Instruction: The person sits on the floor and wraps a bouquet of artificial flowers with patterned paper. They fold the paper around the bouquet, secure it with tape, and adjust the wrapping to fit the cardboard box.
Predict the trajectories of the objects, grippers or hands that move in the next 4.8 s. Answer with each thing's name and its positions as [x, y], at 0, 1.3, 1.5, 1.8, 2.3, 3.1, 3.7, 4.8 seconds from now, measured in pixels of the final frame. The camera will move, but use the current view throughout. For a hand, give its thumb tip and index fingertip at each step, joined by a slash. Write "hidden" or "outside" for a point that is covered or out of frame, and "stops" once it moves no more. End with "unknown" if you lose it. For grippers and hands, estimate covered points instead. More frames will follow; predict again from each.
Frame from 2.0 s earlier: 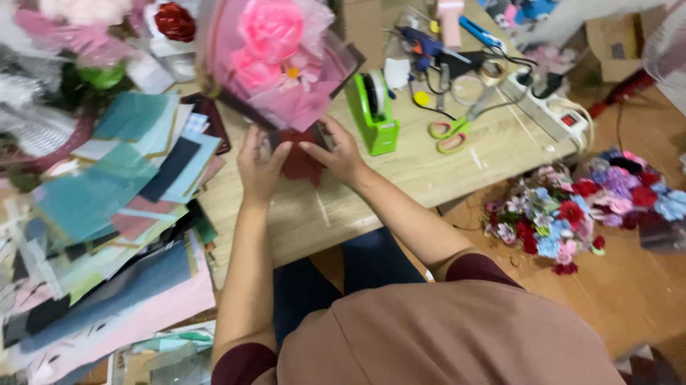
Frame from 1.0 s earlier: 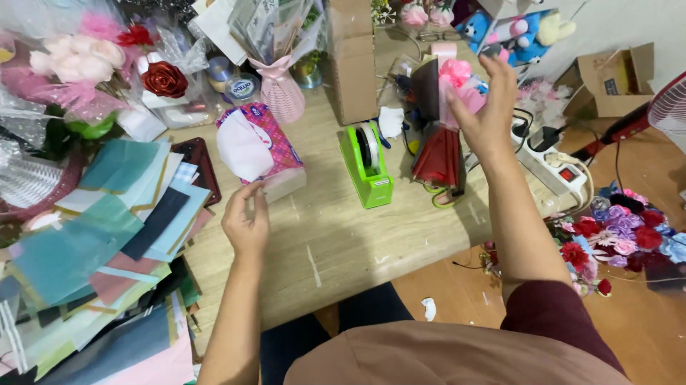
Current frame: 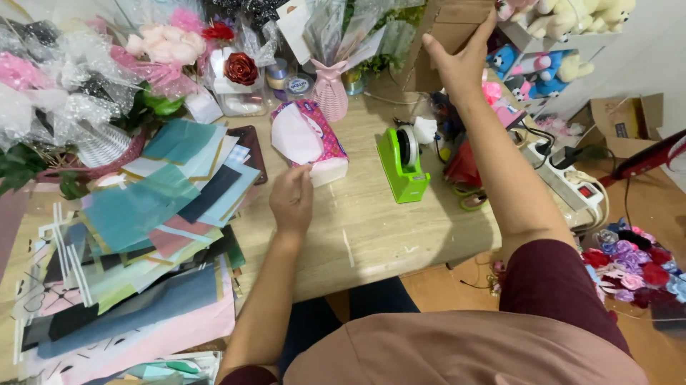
cardboard box flower bouquet: [450, 27] [338, 152] [340, 144] [333, 139] [332, 141] [331, 138] [341, 135] [340, 136]
dusty pink paper sheet: [177, 235] [177, 235] [177, 235] [177, 235] [177, 235] [177, 235] [176, 235] [54, 211]
left hand: [305, 174]/[307, 168] [334, 187]/[298, 161] [332, 183]/[303, 161] [326, 183]/[298, 161] [325, 184]/[291, 161] [324, 200]/[295, 176] [175, 258]/[173, 253] [35, 218]/outside
right hand: [428, 36]/[492, 1] [336, 191]/[352, 152] [338, 186]/[345, 161] [331, 190]/[342, 158] [336, 187]/[351, 153] [342, 184]/[346, 165] [347, 183]/[354, 165] [348, 184]/[355, 173]

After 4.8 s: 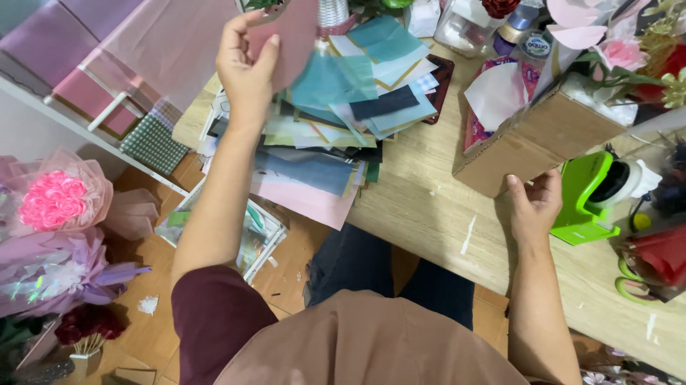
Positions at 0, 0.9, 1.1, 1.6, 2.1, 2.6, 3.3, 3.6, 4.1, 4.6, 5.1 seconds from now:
dusty pink paper sheet: [284, 41] [342, 84] [324, 83] [327, 80] [353, 70] [336, 97] [327, 101] stops
light blue gold-edged paper sheet: [394, 62] [394, 62] [394, 62] [394, 62] [394, 62] [394, 62] [394, 62] [394, 62] [394, 62] [406, 65] [395, 17]
left hand: [274, 38]/[261, 14] [342, 119]/[344, 119] [311, 125]/[318, 124] [313, 82]/[315, 71] [326, 57]/[341, 59] [294, 95]/[298, 99] [361, 95]/[357, 93] [370, 74]/[368, 78] [371, 86]/[383, 54] [386, 62]/[383, 74] outside

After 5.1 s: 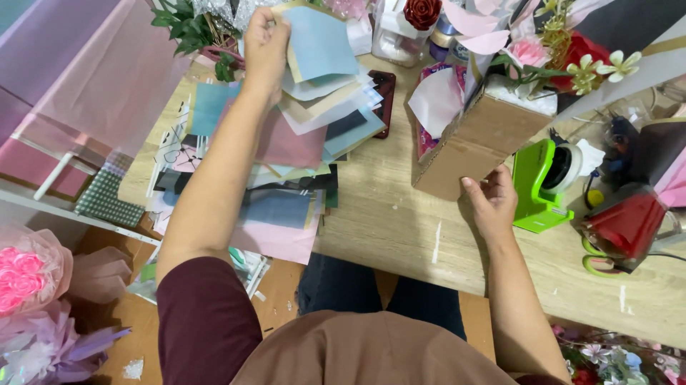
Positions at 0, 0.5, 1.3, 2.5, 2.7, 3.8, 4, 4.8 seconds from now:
cardboard box flower bouquet: [493, 126] [500, 122] [487, 120] [429, 110] stops
dusty pink paper sheet: [284, 139] [284, 139] [284, 139] [284, 139] [284, 139] [269, 135] [270, 133] [320, 142]
light blue gold-edged paper sheet: [319, 45] [311, 91] [290, 101] stops
translucent heart-patterned wrapping sheet: [180, 153] [180, 153] [180, 153] [178, 148] [186, 143] [178, 123] [180, 121] [201, 136]
stack of assorted colored wrapping sheets: [273, 169] [273, 169] [273, 169] [273, 169] [258, 162] [263, 162] [259, 157] [270, 146]
left hand: [287, 21]/[285, 17] [272, 67]/[251, 48] [177, 221]/[180, 211] [163, 166]/[162, 162] [187, 157]/[159, 144] [162, 144]/[129, 106] [164, 133]/[139, 102] [178, 144]/[146, 118]
right hand: [467, 179]/[480, 165] [472, 179]/[482, 168] [477, 184]/[513, 150] [293, 186]/[288, 172] [251, 197]/[244, 171] [253, 194]/[249, 171] [250, 191]/[249, 166] [233, 133]/[225, 117]

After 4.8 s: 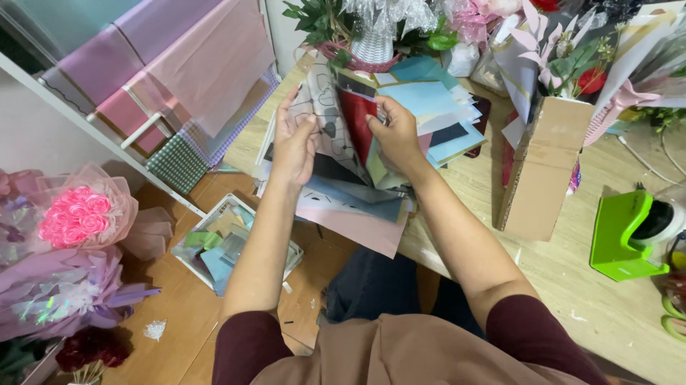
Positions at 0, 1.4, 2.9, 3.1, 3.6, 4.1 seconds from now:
dusty pink paper sheet: [422, 144] [425, 146] [375, 125] stops
translucent heart-patterned wrapping sheet: [325, 115] [301, 116] [581, 167] [579, 169] [561, 182] [491, 151]
second translucent heart-patterned sheet: hidden hidden [531, 174] [489, 155] [612, 148] [612, 148]
stack of assorted colored wrapping sheets: [370, 139] [370, 129] [354, 152] stops
left hand: [315, 117]/[294, 89] [296, 141]/[286, 138] [478, 145]/[462, 114] [430, 112]/[437, 103] [539, 189]/[498, 138] [459, 172]/[457, 161]
right hand: [362, 117]/[361, 102] [367, 117]/[363, 93] [591, 184]/[598, 186] [594, 194]/[599, 197] [574, 207]/[586, 206] [564, 187]/[589, 173]

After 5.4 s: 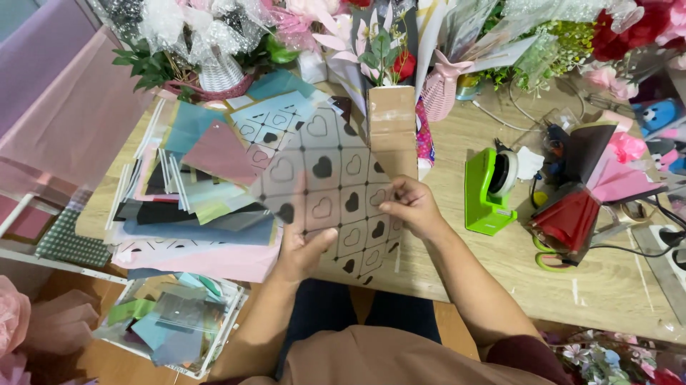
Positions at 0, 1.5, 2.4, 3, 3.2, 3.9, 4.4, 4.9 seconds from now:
cardboard box flower bouquet: [392, 123] [392, 123] [392, 123] [390, 129] [387, 131] [405, 135] [407, 160] [411, 154]
translucent heart-patterned wrapping sheet: [332, 192] [331, 158] [316, 143] [287, 137] [279, 135] [246, 125] [317, 91] [334, 88]
left hand: [330, 214]/[308, 177] [327, 180]/[301, 171] [339, 191]/[330, 173] [319, 187]/[307, 175] [315, 188]/[299, 175] [289, 179]/[276, 171] [351, 149]/[345, 135] [361, 152]/[357, 138]
right hand: [378, 208]/[384, 189] [361, 228]/[374, 173] [393, 170]/[410, 142] [399, 162]/[421, 130] [387, 168]/[422, 127] [400, 186]/[434, 142] [395, 195]/[425, 146] [394, 187]/[410, 153]

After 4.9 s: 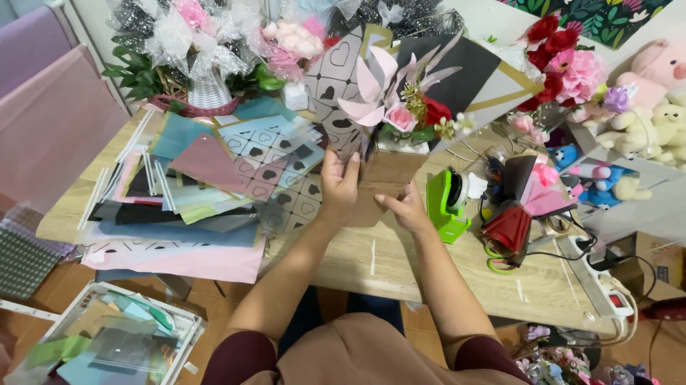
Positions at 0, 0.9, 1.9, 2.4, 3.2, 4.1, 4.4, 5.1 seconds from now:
cardboard box flower bouquet: [391, 168] [397, 172] [403, 180] stops
translucent heart-patterned wrapping sheet: [338, 102] [364, 113] [373, 128] [393, 137] [375, 130] [350, 105] [356, 107] [349, 105]
left hand: [356, 157]/[354, 144] [371, 166]/[364, 156] [384, 187]/[381, 175] [390, 197]/[378, 178] [393, 195]/[377, 169] [372, 181]/[372, 162] [380, 176]/[389, 165] [374, 177]/[377, 152]
right hand: [376, 198]/[390, 168] [383, 201]/[395, 172] [384, 215]/[386, 186] [385, 216]/[386, 185] [383, 218]/[384, 186] [385, 219]/[386, 186] [389, 221]/[388, 187] [395, 214]/[389, 188]

